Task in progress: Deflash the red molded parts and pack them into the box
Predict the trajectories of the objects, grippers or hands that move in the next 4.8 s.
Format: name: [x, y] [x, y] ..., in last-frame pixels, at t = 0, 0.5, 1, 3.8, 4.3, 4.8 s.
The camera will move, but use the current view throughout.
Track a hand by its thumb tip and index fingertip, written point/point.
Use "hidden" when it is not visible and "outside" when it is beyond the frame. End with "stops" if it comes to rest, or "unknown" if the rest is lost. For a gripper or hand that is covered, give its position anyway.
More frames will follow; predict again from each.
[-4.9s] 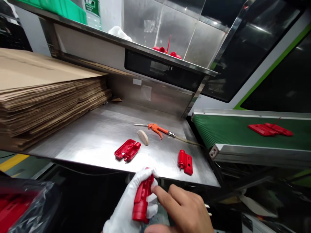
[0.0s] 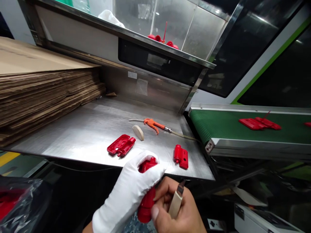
red molded plastic part: [147, 191] [152, 175] [132, 179] [118, 183] [119, 173] [101, 143]
trimming knife with beige handle: hidden [178, 196] [172, 178] [154, 138] stops
beige half-round felt pad: [138, 133] [138, 133] [138, 133] hidden [146, 155] [141, 142]

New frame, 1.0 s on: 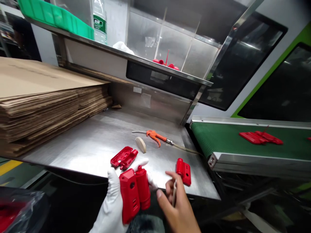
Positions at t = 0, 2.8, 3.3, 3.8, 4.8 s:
red molded plastic part: [135, 193] [121, 197] [123, 186] [107, 154] [111, 129]
trimming knife with beige handle: [174, 194] [157, 151] stops
beige half-round felt pad: [141, 144] hidden [148, 168] [144, 154] [144, 154]
orange air blow gun: [153, 135] [153, 135] [153, 135] hidden [151, 126]
left hand: [122, 169]/[141, 164] [123, 174]/[131, 169] [108, 163]/[136, 164] [95, 138]/[111, 134] [119, 127]/[116, 122]

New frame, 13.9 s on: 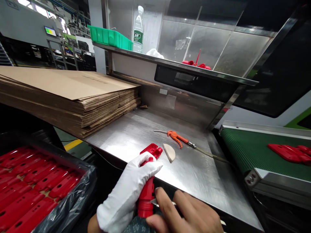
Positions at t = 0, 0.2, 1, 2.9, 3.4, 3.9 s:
red molded plastic part: [146, 191] [149, 188] [155, 189] [159, 186] [160, 190] hidden
trimming knife with beige handle: hidden hidden [186, 203] [170, 196] [193, 182] [203, 175]
left hand: [162, 163]/[154, 164] [164, 163]/[153, 165] [168, 163]/[165, 160] [174, 157]/[164, 164] [178, 163]/[169, 165] unknown

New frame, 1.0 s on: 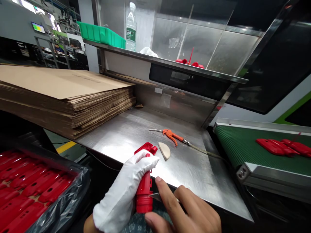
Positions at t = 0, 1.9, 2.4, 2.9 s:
trimming knife with beige handle: [176, 200] [161, 194] [187, 179] [198, 172]
left hand: [158, 161]/[155, 158] [164, 155]/[154, 162] [168, 160]/[159, 163] unknown

